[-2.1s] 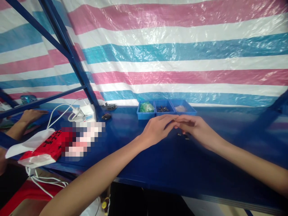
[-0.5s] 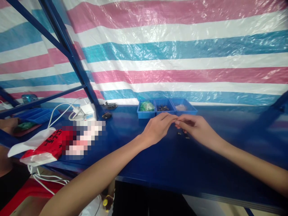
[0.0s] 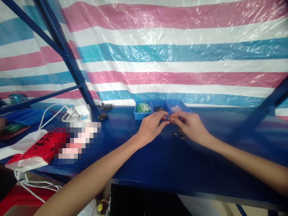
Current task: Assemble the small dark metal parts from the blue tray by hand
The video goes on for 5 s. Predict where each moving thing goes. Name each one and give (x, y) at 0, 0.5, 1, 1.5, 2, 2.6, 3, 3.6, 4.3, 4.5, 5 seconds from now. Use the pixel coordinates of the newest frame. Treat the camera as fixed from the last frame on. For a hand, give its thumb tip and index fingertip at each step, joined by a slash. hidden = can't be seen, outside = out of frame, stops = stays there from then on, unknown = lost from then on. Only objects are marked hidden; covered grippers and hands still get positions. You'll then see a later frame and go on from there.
left hand: (169, 122)/(168, 115) (166, 128)/(165, 127) (166, 130)/(166, 130) (171, 130)/(163, 129) (171, 124)/(163, 127) (172, 125)/(170, 124) (172, 124)/(170, 126) (170, 124)/(169, 121) (169, 122)/(168, 122) (169, 123)/(168, 123) (169, 125)/(166, 125)
right hand: (171, 117)/(169, 119) (174, 117)/(171, 116) (173, 131)/(172, 133) (170, 125)/(168, 127) (168, 126)/(168, 129) (170, 122)/(173, 131) (175, 122)/(169, 123) (172, 121)/(173, 125) (169, 122)/(171, 126) (170, 121)/(171, 126) (170, 122)/(170, 123)

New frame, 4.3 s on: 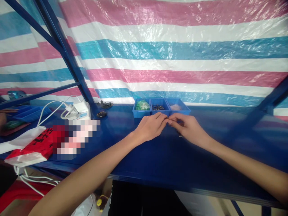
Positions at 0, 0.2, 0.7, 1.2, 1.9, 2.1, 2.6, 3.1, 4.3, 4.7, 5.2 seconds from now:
left hand: (167, 120)/(166, 121) (167, 121)/(166, 122) (167, 123)/(165, 124) (170, 125)/(164, 124) (167, 120)/(169, 119) (168, 121)/(169, 117) (165, 119)/(167, 122) (169, 123)/(170, 121) (163, 125)/(164, 125) stops
right hand: (167, 120)/(169, 125) (168, 119)/(170, 124) (168, 121)/(168, 121) (169, 119)/(170, 123) (169, 121)/(170, 127) (169, 121)/(168, 126) (169, 122)/(171, 124) (172, 119)/(171, 121) (180, 128)/(174, 126) (175, 131)/(170, 132) (174, 128)/(167, 130)

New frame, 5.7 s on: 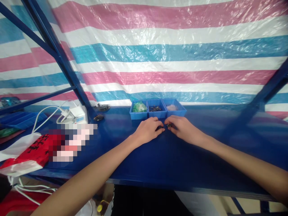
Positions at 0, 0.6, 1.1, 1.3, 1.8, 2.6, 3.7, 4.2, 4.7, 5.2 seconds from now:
small dark metal part: (165, 126) (164, 123) (165, 123) (165, 123) (166, 122) (165, 120) hidden hidden hidden hidden
left hand: (164, 129)/(163, 127) (164, 126)/(162, 125) (169, 129)/(163, 126) (166, 124)/(164, 124) (166, 123)/(165, 124) (165, 122)/(166, 119) (155, 118)/(157, 116) (159, 126)/(159, 126) (163, 129)/(161, 127) (161, 129)/(159, 129)
right hand: (171, 126)/(165, 127) (169, 124)/(164, 125) (166, 127)/(164, 129) (164, 126)/(165, 129) (166, 120)/(168, 124) (165, 120)/(167, 125) (159, 102)/(158, 101) (169, 126)/(166, 127) (166, 127)/(163, 128) (166, 127)/(163, 127)

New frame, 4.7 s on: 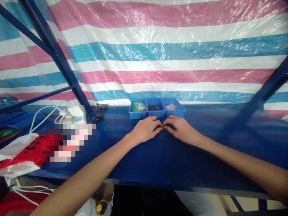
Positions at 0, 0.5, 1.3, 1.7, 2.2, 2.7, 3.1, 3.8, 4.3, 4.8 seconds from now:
small dark metal part: (162, 126) (161, 127) (164, 123) (165, 123) (163, 122) (164, 123) (163, 122) stops
left hand: (162, 128)/(160, 127) (160, 128)/(158, 129) (162, 126)/(164, 126) (163, 126)/(166, 126) (166, 125)/(161, 127) (165, 127)/(162, 127) (166, 126)/(163, 125) (167, 123)/(163, 120) (166, 124)/(165, 121) (168, 123)/(163, 120)
right hand: (165, 126)/(162, 127) (165, 127)/(162, 127) (167, 123)/(164, 124) (166, 124)/(162, 125) (163, 123)/(163, 124) (165, 123)/(163, 126) (166, 122)/(163, 126) (163, 122)/(164, 126) stops

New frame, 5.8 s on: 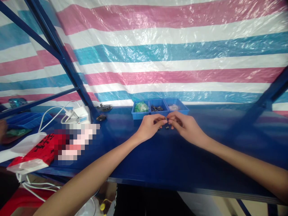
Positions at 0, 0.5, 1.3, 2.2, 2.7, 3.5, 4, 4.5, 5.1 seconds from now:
small dark metal part: (167, 127) (167, 127) hidden (166, 124) (165, 122) stops
left hand: (168, 121)/(168, 122) (163, 118)/(164, 118) (160, 128)/(160, 127) (166, 127)/(163, 125) (165, 123)/(165, 122) (164, 121)/(165, 122) (164, 124)/(165, 124) (165, 122)/(164, 123) (164, 121)/(164, 126)
right hand: (168, 120)/(168, 121) (170, 114)/(168, 116) (167, 125)/(163, 125) (167, 123)/(166, 123) (164, 124)/(166, 126) (165, 122)/(167, 125) (166, 120)/(168, 124) (166, 121)/(166, 123) (167, 123)/(166, 124)

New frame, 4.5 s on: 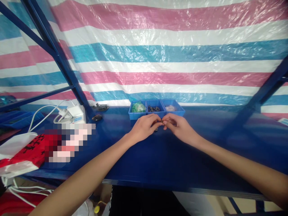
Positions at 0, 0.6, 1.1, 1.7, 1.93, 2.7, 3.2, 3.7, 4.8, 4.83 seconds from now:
left hand: (162, 123)/(161, 124) (161, 122)/(161, 126) (163, 123)/(161, 122) (162, 121)/(165, 121) (161, 121)/(164, 121) (162, 121)/(165, 120) (161, 122)/(164, 117) (159, 124)/(162, 123) (154, 121)/(155, 119) (155, 122)/(155, 120)
right hand: (163, 121)/(163, 123) (164, 123)/(163, 125) (163, 123)/(164, 127) (163, 122)/(165, 127) (163, 121)/(163, 124) (163, 119)/(165, 125) (162, 120)/(164, 124) (165, 121)/(166, 125) (159, 105)/(159, 106) (159, 104)/(158, 105)

